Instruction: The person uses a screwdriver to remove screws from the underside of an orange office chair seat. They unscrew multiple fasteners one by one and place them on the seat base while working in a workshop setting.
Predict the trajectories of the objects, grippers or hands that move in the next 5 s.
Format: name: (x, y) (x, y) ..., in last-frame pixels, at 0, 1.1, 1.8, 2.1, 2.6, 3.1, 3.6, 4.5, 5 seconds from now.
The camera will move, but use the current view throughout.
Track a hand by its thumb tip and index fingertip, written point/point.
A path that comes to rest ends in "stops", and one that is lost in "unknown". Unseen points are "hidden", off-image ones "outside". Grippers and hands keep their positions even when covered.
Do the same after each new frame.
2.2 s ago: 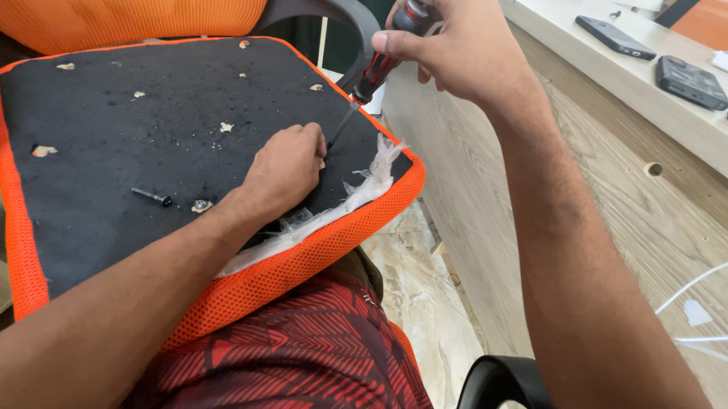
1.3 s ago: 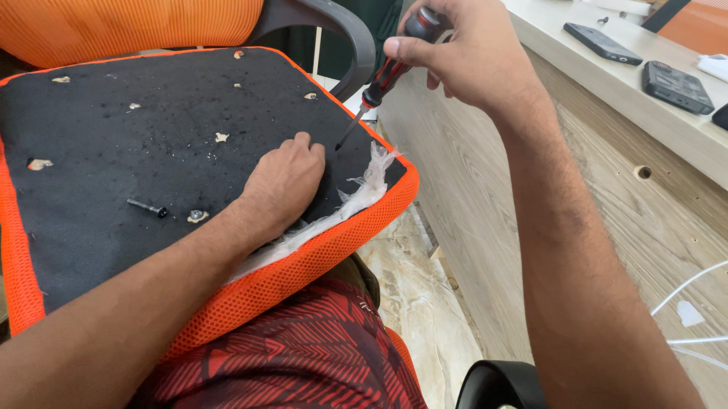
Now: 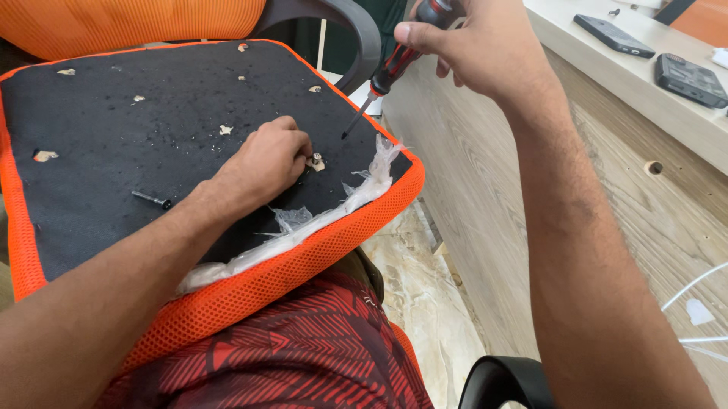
red and black screwdriver: (389, 72) (384, 77) (377, 81) (376, 84) (370, 89) (371, 91) (389, 88) (450, 209) (430, 167)
orange seat cushion with black underside: (200, 168) (200, 168) (200, 168) (200, 168) (200, 168) (200, 168) (217, 172) (198, 168) (195, 171)
silver screw: (313, 159) (223, 128) (206, 118) stops
left hand: (301, 153)/(306, 151) (218, 137)/(220, 123) (172, 189)/(177, 178) (204, 144)/(212, 139) (180, 154)/(188, 143) (150, 132)/(144, 121) (63, 223)/(52, 237) (47, 188)/(27, 182) (96, 180)/(40, 147)
right hand: (402, 33)/(422, 23) (396, 43)/(413, 31) (383, 50)/(400, 40) (381, 55)/(398, 46) (376, 59)/(394, 51) (375, 64)/(391, 55) (416, 26)/(418, 58) (372, 192)/(401, 202) (380, 122)/(390, 125)

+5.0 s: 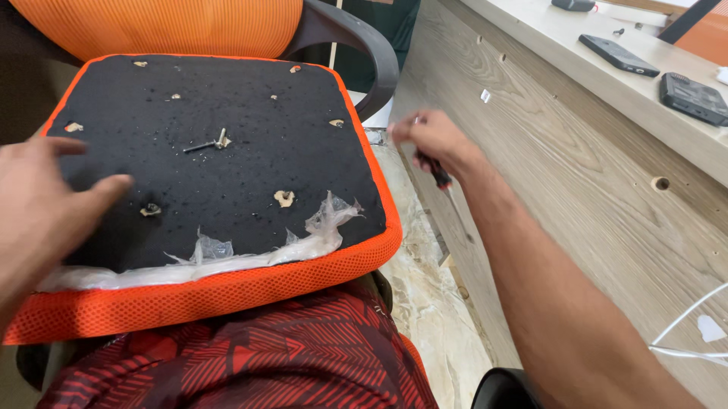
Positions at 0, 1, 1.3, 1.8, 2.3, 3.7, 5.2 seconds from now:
red and black screwdriver: (440, 177) (413, 138) (417, 155) hidden hidden (305, 99) (306, 102)
orange seat cushion with black underside: (210, 180) (202, 178) (184, 177) (174, 168) (140, 170) (136, 176) (136, 176)
office chair with orange mesh back: (182, 27) (166, 19) (197, 19) (260, 28) (268, 33) (269, 23) (269, 23)
left hand: (117, 189)/(67, 156) (291, 277)/(275, 209) (234, 262)/(227, 204) (162, 228)/(134, 181) (212, 231)/(193, 179) (279, 180)/(277, 168) (289, 174)/(278, 171)
right hand: (391, 133)/(401, 135) (379, 95)/(402, 76) (375, 109)/(401, 105) (355, 149)/(378, 144) (329, 185)/(360, 185) (305, 65)/(333, 23) (291, 67)/(329, 29)

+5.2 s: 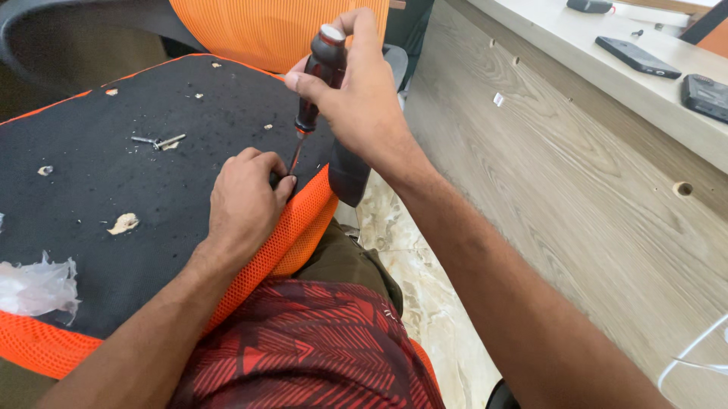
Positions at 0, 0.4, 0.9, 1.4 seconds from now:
red and black screwdriver: (308, 109) (293, 107) (299, 108) (306, 103)
left hand: (292, 180)/(281, 178) (292, 178)/(282, 173) (292, 179)/(282, 178) (301, 175)/(285, 161)
right hand: (294, 76)/(331, 38) (284, 88)/(298, 55) (284, 92)/(303, 66) (299, 81)/(313, 48)

